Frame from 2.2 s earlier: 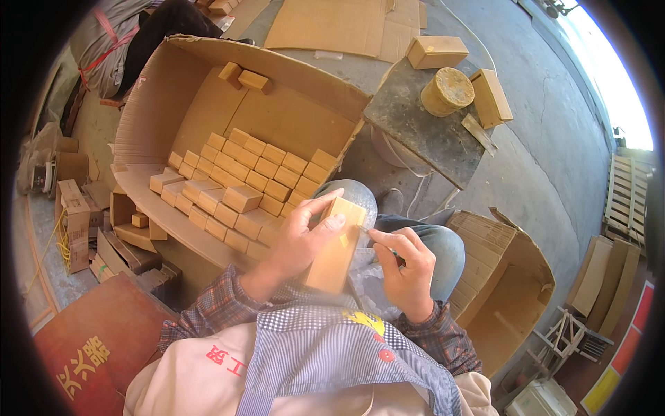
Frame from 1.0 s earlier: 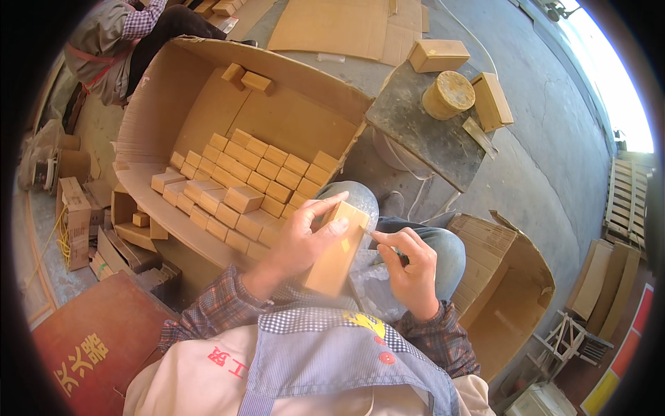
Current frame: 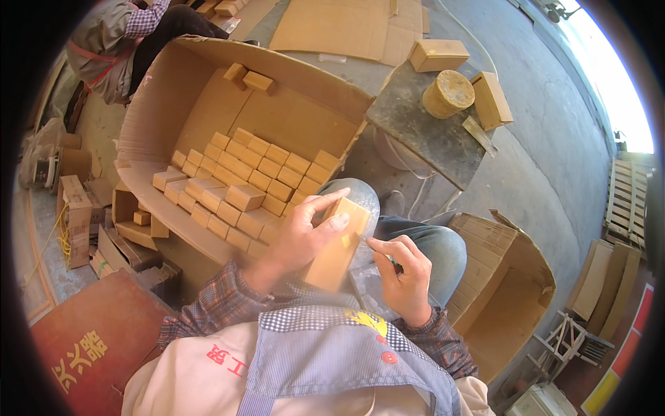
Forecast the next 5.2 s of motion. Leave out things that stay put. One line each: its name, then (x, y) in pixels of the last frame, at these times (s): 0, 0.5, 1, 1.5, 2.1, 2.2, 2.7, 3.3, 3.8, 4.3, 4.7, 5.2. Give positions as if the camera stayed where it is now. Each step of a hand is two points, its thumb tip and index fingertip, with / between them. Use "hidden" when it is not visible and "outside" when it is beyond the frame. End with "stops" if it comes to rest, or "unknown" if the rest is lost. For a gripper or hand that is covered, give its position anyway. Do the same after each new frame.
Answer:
wooden box: (337, 245) (338, 247) (338, 246) (337, 246) (330, 244) (330, 238) (372, 222) (404, 258) (402, 268) (390, 265) (400, 258) (323, 271)
green-handled knife: (382, 252) (364, 263) (371, 282) (356, 280) (421, 231) (456, 198) (462, 157) stops
left hand: (345, 218)/(346, 195) (346, 220)/(348, 196) (343, 218)/(346, 194) (344, 218)/(345, 192) (338, 213)/(342, 189) (337, 206)/(344, 184) (363, 182)/(383, 163) (381, 279)/(395, 269) (374, 294)/(384, 286) (341, 273)/(340, 270) (312, 255)/(303, 245) (317, 246)/(330, 232)
right hand: (375, 256)/(372, 245) (369, 269)/(367, 261) (365, 282)/(363, 273) (360, 283)/(359, 276) (427, 242)/(425, 237) (456, 205)/(453, 199) (428, 209)/(408, 190) (432, 265)/(398, 239) (425, 275)/(398, 250) (415, 264)/(391, 249) (427, 258)/(397, 244) (379, 277)/(392, 269)

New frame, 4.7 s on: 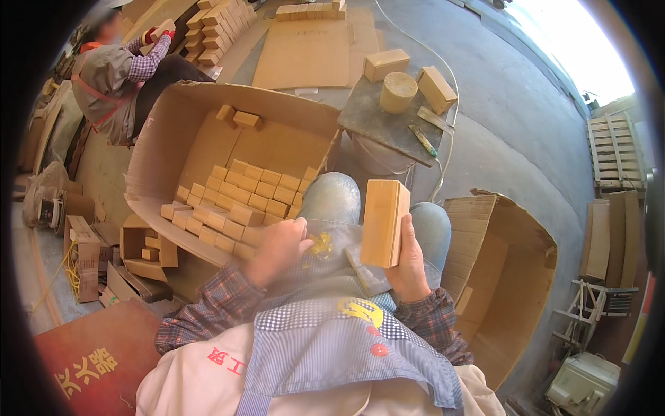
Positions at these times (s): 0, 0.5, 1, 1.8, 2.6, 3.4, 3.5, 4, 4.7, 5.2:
wooden box: (384, 224) (319, 245) (317, 258) (320, 254) (324, 255) stops
dark sanding pad with yellow edge: (368, 270) (373, 266) (377, 264) (351, 259) (351, 262) (358, 280) (347, 254) (357, 222) (351, 275) (348, 264)
left hand: (310, 244)/(301, 236) (310, 219)/(320, 211) (316, 235)/(315, 222) (318, 229)/(316, 223) (318, 231)/(317, 225) (318, 230)/(318, 225) (320, 231)/(319, 225) (321, 233)/(319, 227) stops
right hand: (407, 217)/(379, 214) (371, 249)/(383, 244) (374, 258)/(371, 244) (333, 240)/(342, 238) (334, 234)/(344, 232) (343, 277)/(356, 271) (333, 244)/(347, 240) (352, 210)/(357, 211) (329, 245)/(338, 247) (331, 248)/(340, 250)

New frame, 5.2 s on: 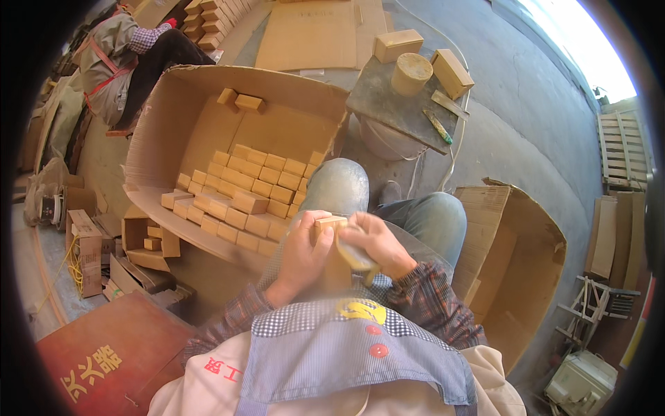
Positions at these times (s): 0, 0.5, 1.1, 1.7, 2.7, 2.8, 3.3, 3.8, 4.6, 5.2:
wooden box: (332, 255) (332, 252) (332, 230) (293, 166) (300, 159) (301, 162) (299, 155) stops
wooden box: (249, 203) (249, 203) (249, 203) (249, 203) (249, 203) (249, 203) (249, 203) (262, 203) (220, 187) (192, 202)
dark sanding pad with yellow edge: (356, 256) (350, 289) (377, 288) (390, 249) (425, 170) (422, 167) (417, 175) stops
left hand: (329, 228)/(327, 218) (318, 217)/(322, 215) (303, 180)/(338, 178) (268, 174)/(296, 167) (310, 162)/(312, 156) (311, 167)/(317, 157) (235, 195)/(215, 176) (272, 214)/(264, 196) (232, 197)/(224, 182) (194, 215)/(193, 199)
right hand: (339, 240)/(349, 242) (345, 287)/(350, 284) (357, 235)/(334, 242) (385, 206)/(375, 201) (426, 153)/(419, 159) (424, 151)/(418, 156) (420, 153)/(413, 159) (416, 149)/(411, 157) (415, 155)/(410, 160) (412, 155)/(409, 162)

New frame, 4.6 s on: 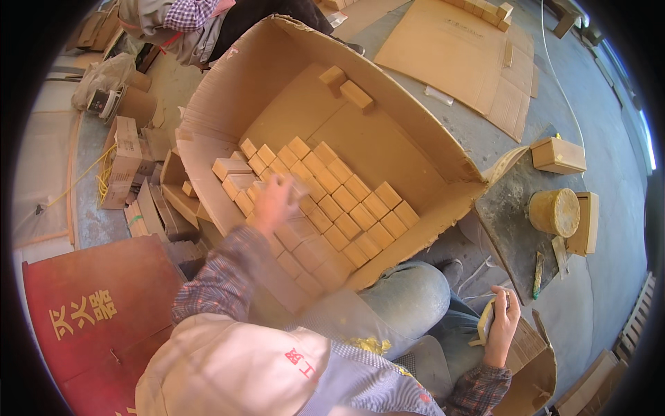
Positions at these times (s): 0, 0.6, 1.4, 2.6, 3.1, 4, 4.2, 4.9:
wooden box with yellow diamond mark: (332, 79) (332, 79) (329, 78) (326, 195) (362, 337) (403, 370) (402, 369) (413, 331)
wooden box: (285, 189) (248, 178) hidden hidden hidden hidden hidden hidden
dark sanding pad with yellow edge: (485, 323) (485, 323) (476, 332) hidden (428, 404) stops
left hand: (294, 203)/(291, 183) (245, 192)/(251, 174) (327, 91)/(318, 79) (331, 218)/(296, 169) (344, 316)/(350, 270) (422, 339)/(429, 323) (421, 346)/(431, 329) (402, 333)/(412, 291)
right hand: (500, 291)/(493, 289) (498, 290)/(491, 292) (476, 309)/(471, 307) (399, 371)/(411, 361) (400, 387)/(415, 365) (416, 384)/(421, 349) (421, 370)/(421, 341) (434, 348)/(443, 320)

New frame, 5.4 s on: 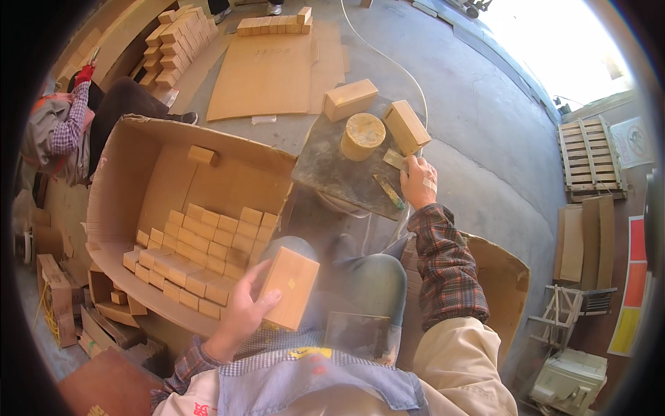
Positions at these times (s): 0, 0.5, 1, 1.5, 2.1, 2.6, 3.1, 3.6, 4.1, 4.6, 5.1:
wooden box with yellow diamond mark: (288, 288) (284, 294) (281, 293) (280, 295) (282, 294) (289, 297) stops
flat metal scraper blade: (398, 161) (333, 289) (300, 304) (301, 303) (293, 311) (307, 318) (310, 331) (313, 334) (307, 337) (306, 338) (313, 315)
left hand: (278, 292)/(274, 264) (275, 299)/(268, 269) (271, 294)/(267, 266) (272, 295)/(268, 267) (273, 295)/(268, 268) (280, 302)/(269, 274) stops
right hand: (403, 171)/(407, 160) (342, 293)/(342, 287) (320, 312)/(292, 297) (327, 305)/(303, 290) (313, 312)/(296, 297) (307, 313)/(316, 317) (303, 301)/(312, 312) (307, 293)/(315, 305) (302, 298)/(312, 310) (304, 296)/(314, 306) (309, 288)/(318, 296)

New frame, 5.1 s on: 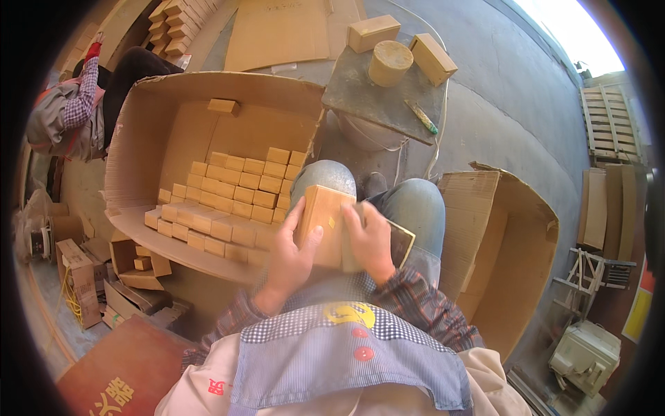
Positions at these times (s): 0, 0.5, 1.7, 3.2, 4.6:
wooden box with yellow diamond mark: (326, 227) (331, 188) (377, 215) (367, 126) (367, 128)
green-handled knife: (422, 116) (422, 116) (422, 116) (401, 126) (399, 125)
left hand: (319, 229)/(303, 200) (318, 191)/(300, 154) (365, 214)/(355, 179) (359, 119)/(348, 112) (356, 119)/(347, 114)
right hand: (345, 210)/(355, 220) (353, 269)/(358, 264) (391, 260)/(409, 262) (396, 135)/(395, 125) (397, 134)/(393, 125)

